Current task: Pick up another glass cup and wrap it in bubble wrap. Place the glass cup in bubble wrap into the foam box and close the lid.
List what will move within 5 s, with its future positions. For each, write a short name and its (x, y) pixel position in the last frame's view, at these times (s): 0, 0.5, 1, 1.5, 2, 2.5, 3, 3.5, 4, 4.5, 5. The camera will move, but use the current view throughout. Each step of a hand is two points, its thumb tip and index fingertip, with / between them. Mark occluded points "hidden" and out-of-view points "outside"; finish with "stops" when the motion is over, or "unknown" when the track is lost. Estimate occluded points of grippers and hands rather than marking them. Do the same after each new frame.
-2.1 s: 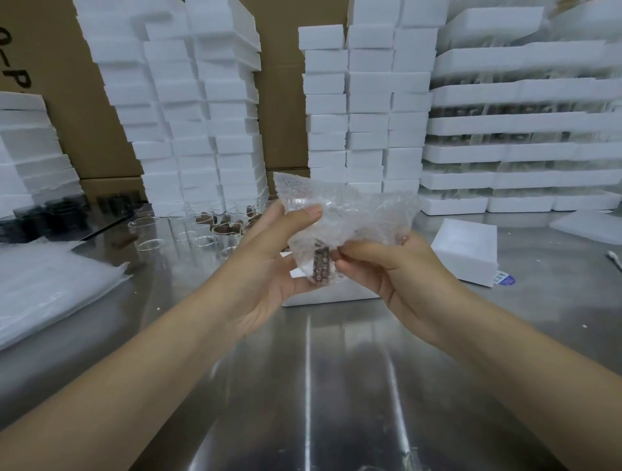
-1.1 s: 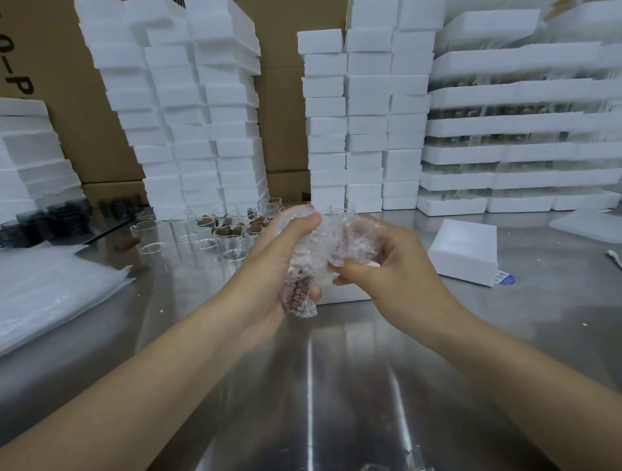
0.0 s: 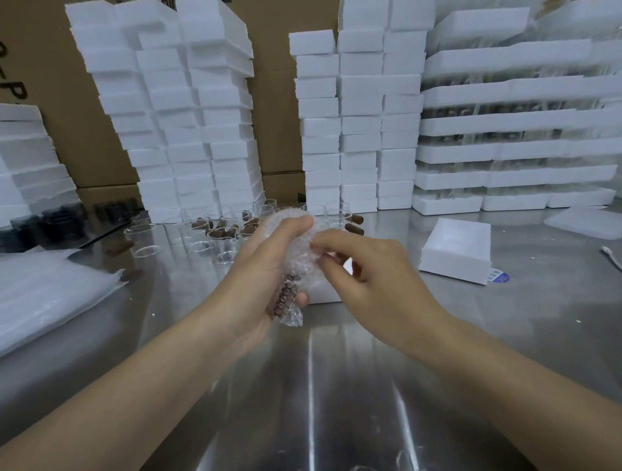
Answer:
bubble-wrapped glass cup with wooden handle: (293, 257) (291, 252) (272, 221) (281, 233) (293, 257) (297, 261) (298, 263) (294, 261) (294, 265) (300, 273) (300, 273)
white foam box base: (323, 291) (323, 291) (323, 291) (303, 298) (309, 295) (312, 294) (309, 294) stops
white foam box lid: (457, 250) (457, 250) (457, 250) (457, 250) (457, 250) (457, 250) (457, 250) (457, 250) (407, 202) (313, 218) (310, 226)
left hand: (313, 215)/(318, 223) (295, 207)/(330, 228) (282, 213)/(254, 178) (297, 234)/(284, 213) (285, 278)/(287, 250) (301, 258)/(302, 229) (296, 260)/(304, 245) (297, 260)/(294, 270) (300, 262)/(304, 248) (304, 256)/(257, 178) (288, 249)/(263, 196)
right hand: (323, 255)/(307, 257) (301, 265)/(294, 263) (351, 234)/(345, 226) (330, 289)/(337, 287) (332, 284)/(339, 284) (332, 284)/(340, 286) (330, 283)/(339, 267) (364, 243)/(372, 239) (423, 230)/(425, 228) (387, 217)/(385, 223) (380, 219)/(373, 230)

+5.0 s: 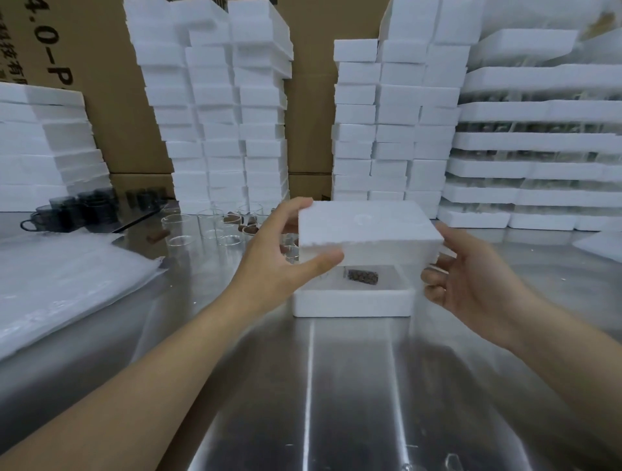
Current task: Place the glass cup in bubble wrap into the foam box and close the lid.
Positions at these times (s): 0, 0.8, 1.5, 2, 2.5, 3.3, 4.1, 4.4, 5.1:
white foam box lid: (367, 233) (353, 255) (354, 259) (354, 262) stops
left hand: (341, 252)/(314, 199) (331, 282)/(308, 224) (330, 292)/(313, 234) (331, 288)/(313, 236) (328, 251)/(322, 215) (334, 278)/(325, 236) (342, 281)/(336, 238) (321, 249)/(315, 235) (320, 238)/(312, 230)
right hand: (424, 230)/(416, 240) (413, 248)/(402, 243) (409, 248)/(399, 256) (407, 250)/(390, 236) (387, 272)/(388, 236) (384, 285)/(382, 252) (378, 287)/(378, 246) (382, 286)/(385, 241) (382, 289)/(384, 257)

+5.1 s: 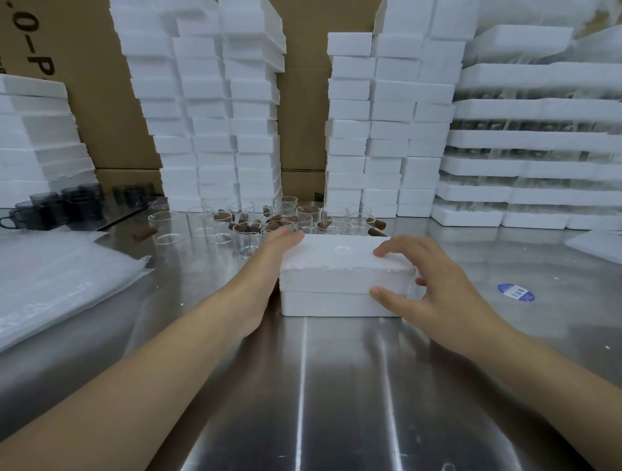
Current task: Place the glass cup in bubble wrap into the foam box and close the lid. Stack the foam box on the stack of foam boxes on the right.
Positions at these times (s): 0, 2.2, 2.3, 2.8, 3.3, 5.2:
white foam box base: (340, 304) (340, 300) (342, 296) (334, 297) (326, 290) hidden
white foam box lid: (343, 262) (347, 259) (351, 254) (343, 254) (333, 251) hidden
left hand: (312, 237)/(304, 229) (290, 244)/(288, 256) (317, 240)/(323, 246) (303, 237)/(302, 225) (292, 232)/(299, 232) unknown
right hand: (376, 289)/(378, 257) (380, 286)/(384, 246) (384, 286)/(389, 245) (378, 296)/(381, 245) (377, 291)/(385, 230) unknown

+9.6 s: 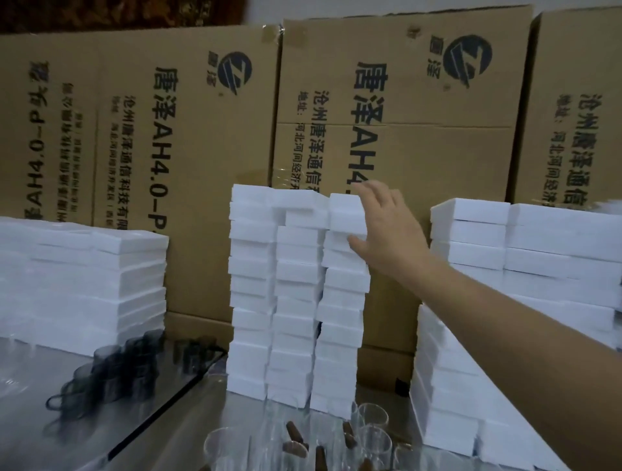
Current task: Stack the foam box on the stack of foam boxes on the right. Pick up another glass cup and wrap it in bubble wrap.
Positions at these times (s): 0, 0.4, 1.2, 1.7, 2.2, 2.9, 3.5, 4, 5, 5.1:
pair of white foam box halves: (348, 214) hidden hidden outside outside outside outside outside outside outside

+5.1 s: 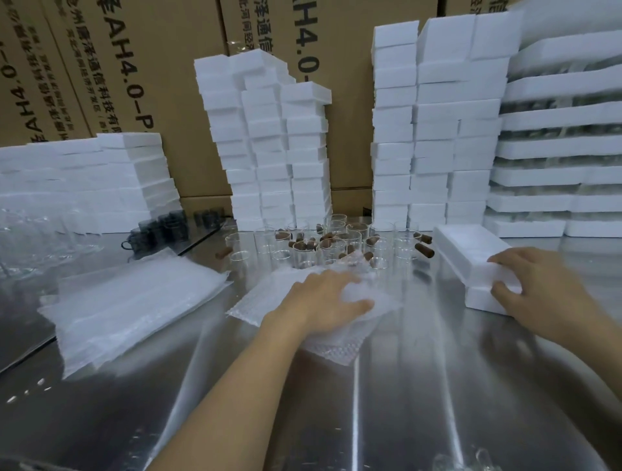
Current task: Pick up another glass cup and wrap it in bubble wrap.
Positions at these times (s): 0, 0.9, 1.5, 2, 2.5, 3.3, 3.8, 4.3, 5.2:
pair of white foam box halves: (476, 264) (478, 262) (474, 255) (479, 262) (480, 261) (481, 262) (483, 269) (498, 271) (498, 271)
clear bubble wrap sheet: (321, 311) (296, 296) (443, 329) (448, 374) (448, 374) (448, 369) (349, 319) (349, 317) (344, 322)
clear bubble wrap sheet: (267, 303) (260, 317) (260, 317) (271, 314) (162, 238) (146, 295) stops
left hand: (373, 299)/(362, 278) (278, 240)/(279, 268) (427, 274)/(421, 293) (316, 282)/(316, 272) (127, 261)/(135, 249) (436, 350)/(437, 316) (377, 297)/(366, 270) (394, 302)/(386, 276) (389, 327)/(385, 289)
right hand: (499, 288)/(494, 267) (497, 285)/(494, 269) (498, 288)/(496, 272) (498, 285)/(497, 269) (498, 289)/(499, 274) (500, 289)/(503, 273) (496, 281)/(491, 275) (413, 296)/(403, 278) (414, 262)/(414, 248)

